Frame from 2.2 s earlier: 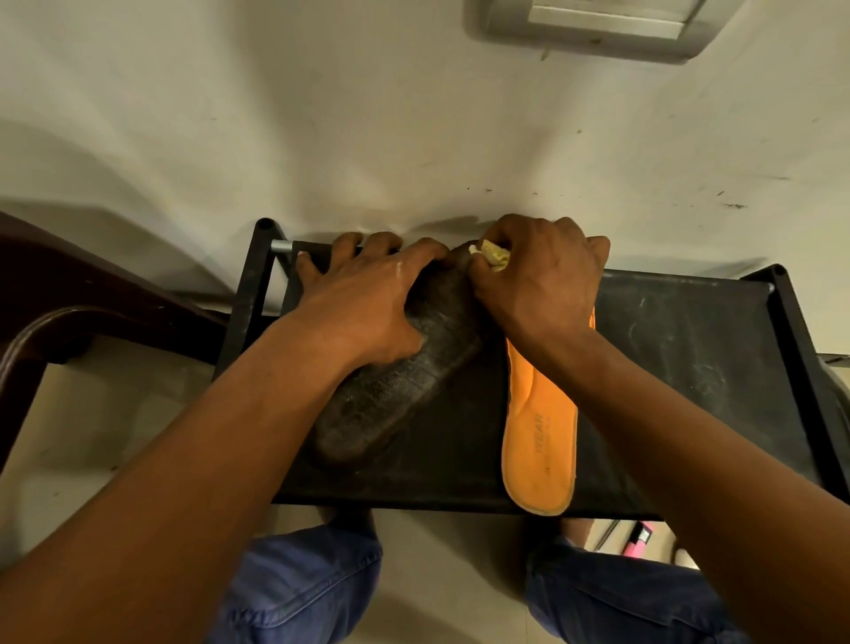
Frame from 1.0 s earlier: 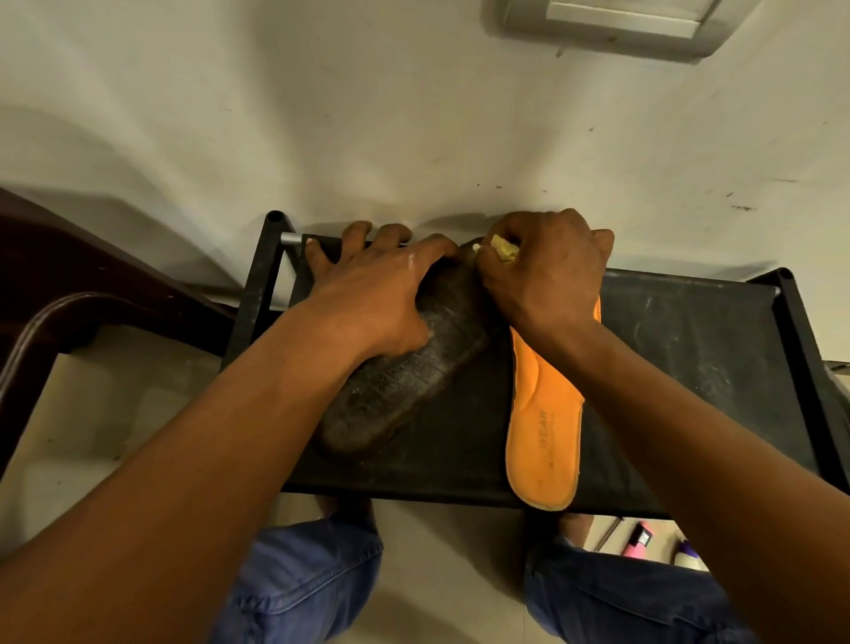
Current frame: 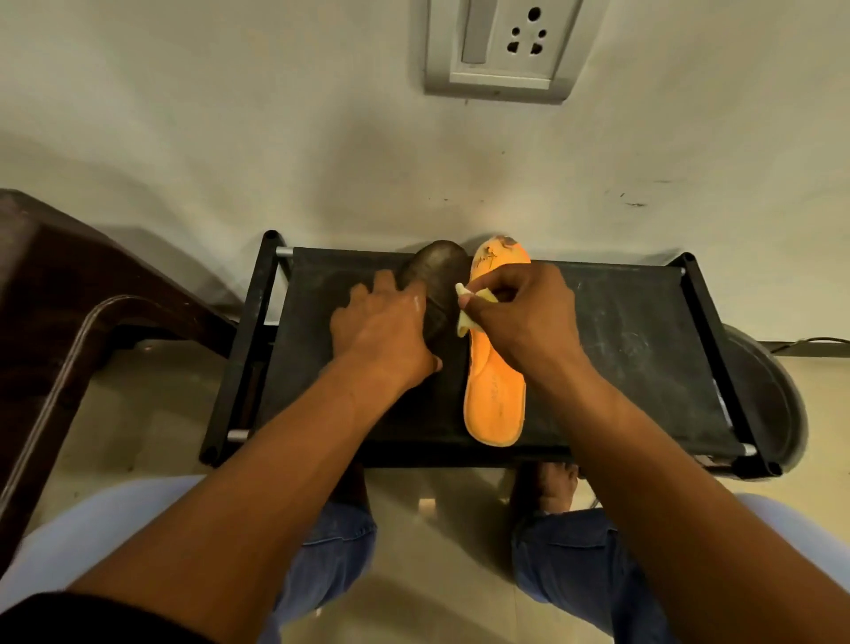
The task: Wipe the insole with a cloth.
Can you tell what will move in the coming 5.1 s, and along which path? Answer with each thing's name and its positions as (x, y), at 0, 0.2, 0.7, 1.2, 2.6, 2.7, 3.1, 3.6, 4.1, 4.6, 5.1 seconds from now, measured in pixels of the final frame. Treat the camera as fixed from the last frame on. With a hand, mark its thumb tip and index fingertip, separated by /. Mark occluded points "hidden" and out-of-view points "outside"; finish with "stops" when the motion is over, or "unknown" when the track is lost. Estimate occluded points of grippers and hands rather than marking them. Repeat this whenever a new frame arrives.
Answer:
orange insole with dark underside: (425, 299) (427, 298) (405, 304) (382, 312) (379, 364) (377, 366) (377, 360) (383, 348) (393, 339) (387, 337) (384, 357)
small yellow cloth: (469, 305) (464, 310) (466, 248) (457, 246) (393, 339) (388, 344) (384, 363) (365, 389) (352, 390) (364, 377) (419, 350)
left hand: (439, 365)/(419, 288) (433, 353)/(414, 280) (423, 316)/(420, 296) (367, 274)/(381, 266) (360, 354)/(411, 281) (358, 356)/(412, 282) (357, 360)/(411, 284) (337, 342)/(409, 279) (343, 327)/(410, 279) (357, 341)/(410, 279) (358, 383)/(407, 281)
right hand: (463, 287)/(468, 284) (471, 310)/(462, 289) (475, 242)/(467, 233) (465, 240)/(457, 227) (380, 334)/(380, 327) (377, 339)/(379, 329) (371, 360)/(369, 352) (349, 394)/(347, 376) (333, 392)/(336, 383) (354, 377)/(360, 363) (407, 347)/(410, 339)

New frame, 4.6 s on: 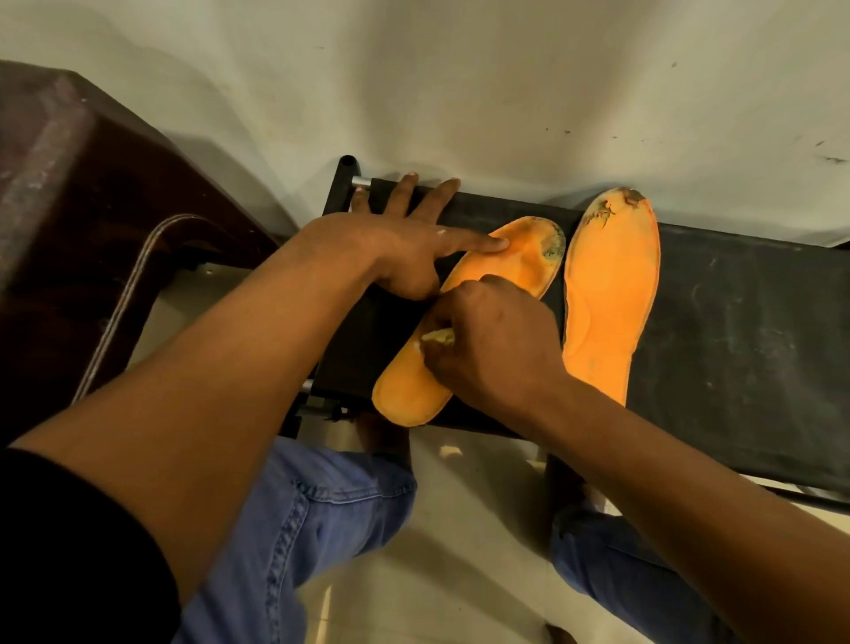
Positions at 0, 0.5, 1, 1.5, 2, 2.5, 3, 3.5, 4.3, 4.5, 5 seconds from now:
orange insole with dark underside: (465, 295) (460, 317) (459, 317) (457, 315) (463, 311) (463, 309) (461, 308) (459, 304) (454, 326) (468, 322) (481, 293)
small yellow cloth: (437, 337) (502, 315) (490, 331) (473, 349) (442, 390) (440, 382) (441, 370) (467, 341) (526, 286) (563, 262) (784, 257)
left hand: (431, 295)/(501, 230) (428, 343)/(496, 231) (431, 344)/(499, 230) (435, 358)/(498, 232) (431, 348)/(498, 230) (427, 343)/(499, 231) (423, 329)/(498, 232) (435, 343)/(500, 231) (491, 283)/(524, 216) (550, 257)/(569, 212) (721, 316)/(715, 268)
right hand: (427, 336)/(433, 321) (489, 310)/(493, 300) (473, 323)/(478, 310) (464, 349)/(465, 337) (420, 392)/(418, 381) (416, 388)/(418, 373) (418, 373)/(421, 357) (455, 338)/(458, 323) (525, 284)/(505, 265) (577, 260)/(551, 238) (798, 234)/(803, 224)

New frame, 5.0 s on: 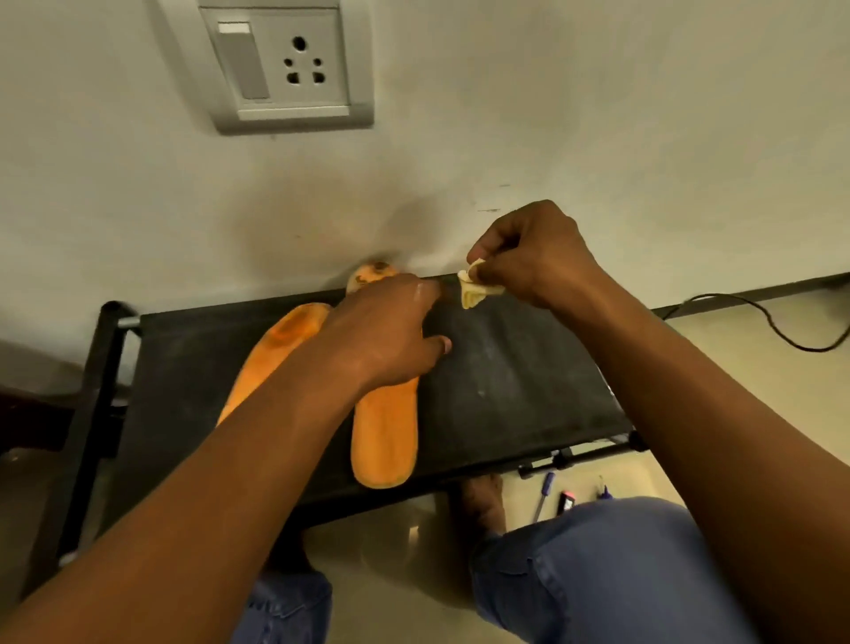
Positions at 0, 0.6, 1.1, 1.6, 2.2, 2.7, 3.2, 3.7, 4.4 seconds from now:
orange insole with dark underside: (259, 372) (259, 372) (259, 372) (259, 372) (306, 352) (289, 351) (190, 433) (182, 443) (174, 448)
orange insole: (385, 392) (385, 392) (385, 392) (385, 392) (380, 376) (377, 373) (299, 394) (261, 400) (257, 399)
small yellow cloth: (474, 285) (656, 315) hidden hidden hidden hidden hidden hidden hidden
left hand: (452, 342)/(443, 306) (546, 403)/(554, 339) (542, 378)/(545, 325) (397, 353)/(373, 293) (323, 397)/(283, 321) (322, 372)/(269, 314) (237, 347)/(173, 315) (225, 353)/(166, 328) (218, 402)/(174, 346)
right hand: (475, 268)/(473, 261) (662, 307)/(662, 302) (632, 289)/(628, 282) (428, 328)/(430, 302) (381, 360)/(400, 303) (399, 327)/(386, 299) (322, 346)/(328, 317) (267, 369)/(284, 307) (222, 419)/(252, 363)

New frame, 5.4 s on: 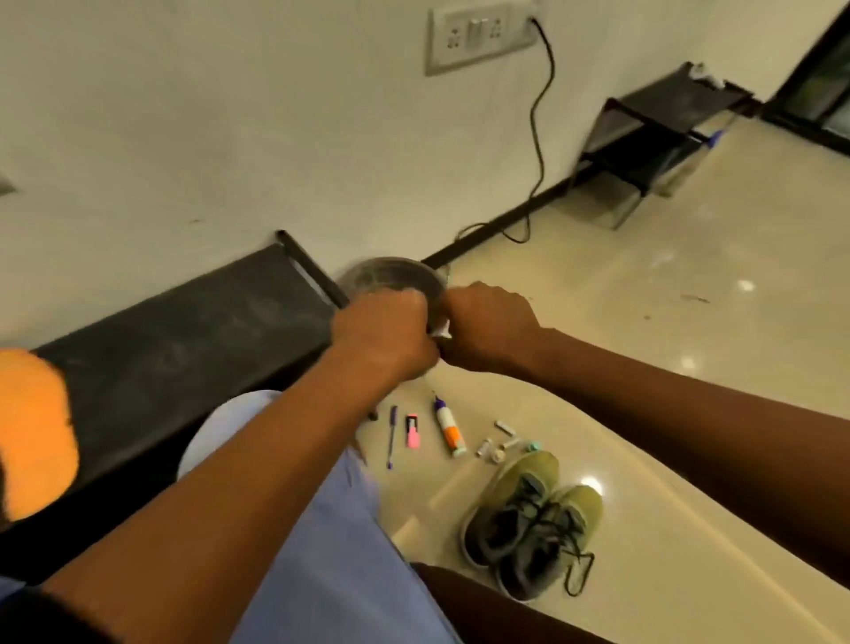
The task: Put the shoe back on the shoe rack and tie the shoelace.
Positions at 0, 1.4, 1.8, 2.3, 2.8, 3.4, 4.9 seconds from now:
yellow-grey sneaker (left foot): (509, 509) (517, 502) (547, 492) (609, 415) (357, 170) (18, 290) (97, 330)
yellow-grey sneaker (right foot): (550, 542) (565, 534) (594, 519) (668, 433) (468, 167) (127, 261) (193, 312)
black shoelace: (568, 542) (568, 542) (595, 521) (646, 422) (464, 145) (165, 244) (203, 293)
left hand: (431, 338)/(421, 319) (490, 575)/(498, 552) (546, 553)/(551, 539) (610, 463)/(619, 431) (354, 306)/(378, 242) (85, 414)/(107, 367) (147, 455)/(146, 421)
right hand: (430, 340)/(438, 324) (508, 570)/(517, 564) (569, 565)/(577, 544) (629, 465)/(635, 442) (443, 283)/(445, 229) (172, 371)/(157, 342) (213, 439)/(193, 386)

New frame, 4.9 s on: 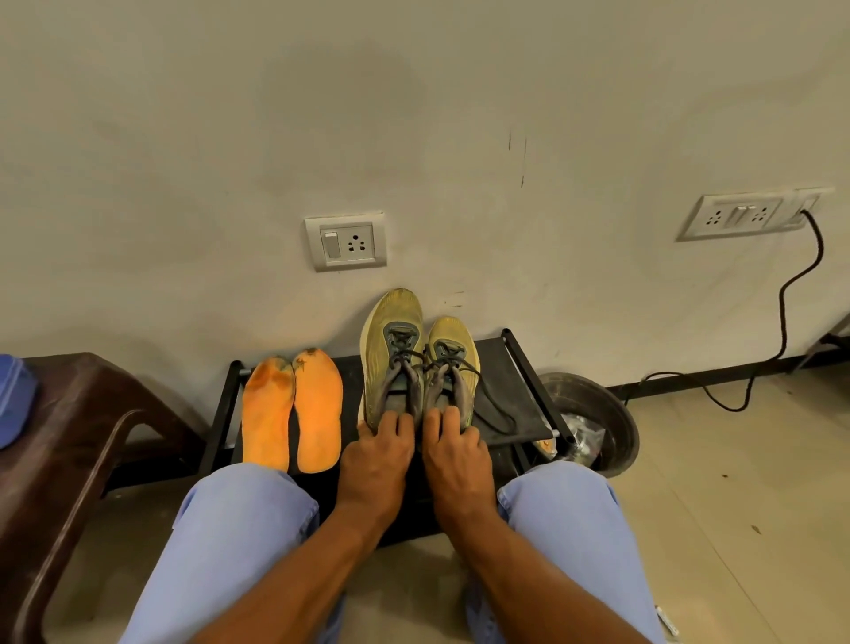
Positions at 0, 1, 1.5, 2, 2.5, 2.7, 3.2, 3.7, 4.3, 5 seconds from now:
yellow-grey sneaker (left foot): (393, 365) (375, 394) (377, 392) (384, 405) stops
yellow-grey sneaker (right foot): (450, 374) (436, 382) (443, 384) (443, 395) stops
left hand: (387, 468)/(398, 442) (396, 469)/(401, 415) (408, 458)/(403, 414) (418, 381)/(423, 362) (428, 370)/(436, 358) (429, 371)/(439, 362) (433, 364)/(425, 365) (422, 367)/(420, 365) (437, 356)/(426, 360) (425, 327)/(430, 313)
right hand: (428, 478)/(436, 430) (432, 450)/(440, 412) (427, 446)/(437, 418) (464, 380)/(462, 359) (474, 364)/(457, 354) (466, 376)/(448, 362) (459, 371)/(455, 373) (464, 367)/(457, 371) (458, 367)/(456, 372) (461, 322)/(454, 311)

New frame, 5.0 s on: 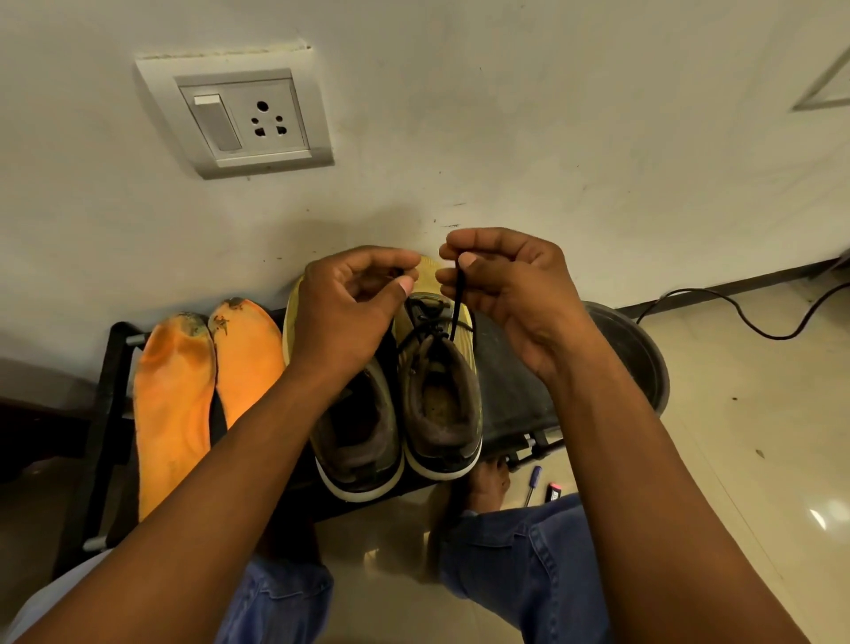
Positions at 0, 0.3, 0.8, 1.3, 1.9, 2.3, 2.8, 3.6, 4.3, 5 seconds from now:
left hand: (408, 278)/(416, 255) (410, 273)/(395, 207) (377, 305)/(382, 286) (412, 304)/(428, 283) (412, 298)/(417, 294) (416, 297)/(413, 290) (424, 325)/(420, 325) (410, 304)/(420, 296) (416, 320)/(425, 313) (417, 326)/(419, 322)
right hand: (468, 266)/(455, 247) (470, 243)/(459, 207) (483, 307)/(484, 316) (460, 313)/(439, 295) (451, 307)/(435, 303) (457, 304)/(444, 295) (466, 317)/(456, 319) (449, 327)/(437, 312) (452, 315)/(439, 320) (449, 322)/(435, 323)

